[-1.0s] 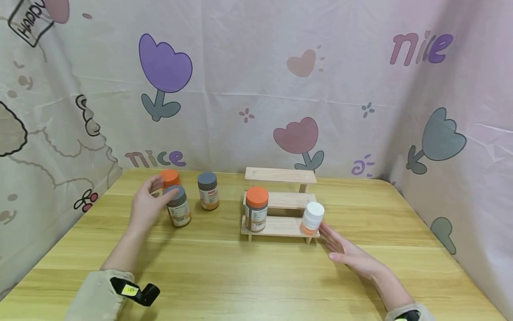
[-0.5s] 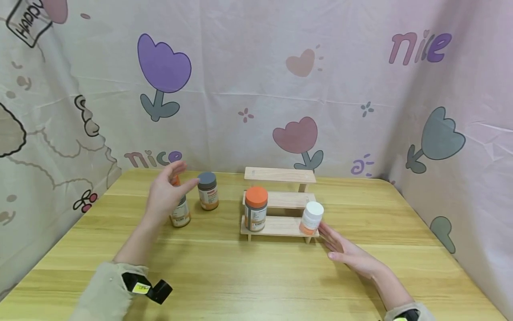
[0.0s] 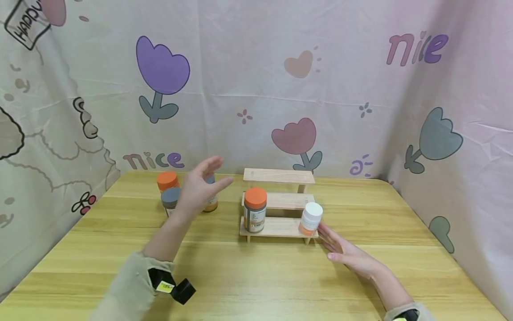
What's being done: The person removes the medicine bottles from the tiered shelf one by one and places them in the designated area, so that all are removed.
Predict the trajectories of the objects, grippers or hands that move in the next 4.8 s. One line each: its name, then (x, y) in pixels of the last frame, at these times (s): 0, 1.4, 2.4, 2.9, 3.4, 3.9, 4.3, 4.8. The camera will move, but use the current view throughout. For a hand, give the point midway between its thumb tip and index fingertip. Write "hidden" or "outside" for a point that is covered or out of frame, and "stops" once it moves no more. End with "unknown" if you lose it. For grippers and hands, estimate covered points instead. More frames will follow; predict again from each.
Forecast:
small white-capped medicine bottle: (310, 219) (310, 219) (311, 219) (312, 219) (315, 216) (317, 214) (313, 208) (290, 196)
left hand: (221, 167) (306, 206) (311, 214) (312, 215) (315, 212) (317, 208) (314, 202) (290, 188)

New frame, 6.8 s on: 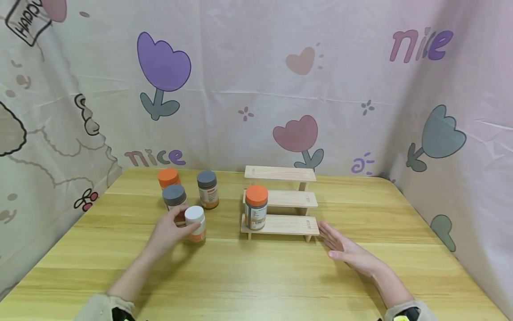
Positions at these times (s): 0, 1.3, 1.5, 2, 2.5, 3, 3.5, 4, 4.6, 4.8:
left hand: (189, 217) (188, 222) (189, 215) (205, 200) (241, 198) (250, 200) (253, 199) (254, 199) (252, 195) (249, 191)

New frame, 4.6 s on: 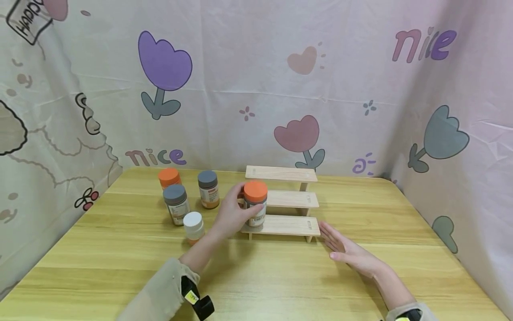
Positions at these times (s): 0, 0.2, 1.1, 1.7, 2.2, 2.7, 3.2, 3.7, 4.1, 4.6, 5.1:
large orange-capped medicine bottle: (255, 203) (252, 200) (203, 181) (168, 188) (141, 197) (136, 212) (136, 220) (140, 223) stops
left hand: (253, 195) (250, 191) (198, 170) (158, 175) (130, 187) (124, 204) (124, 213) (127, 216) (130, 216) (131, 216) (122, 204)

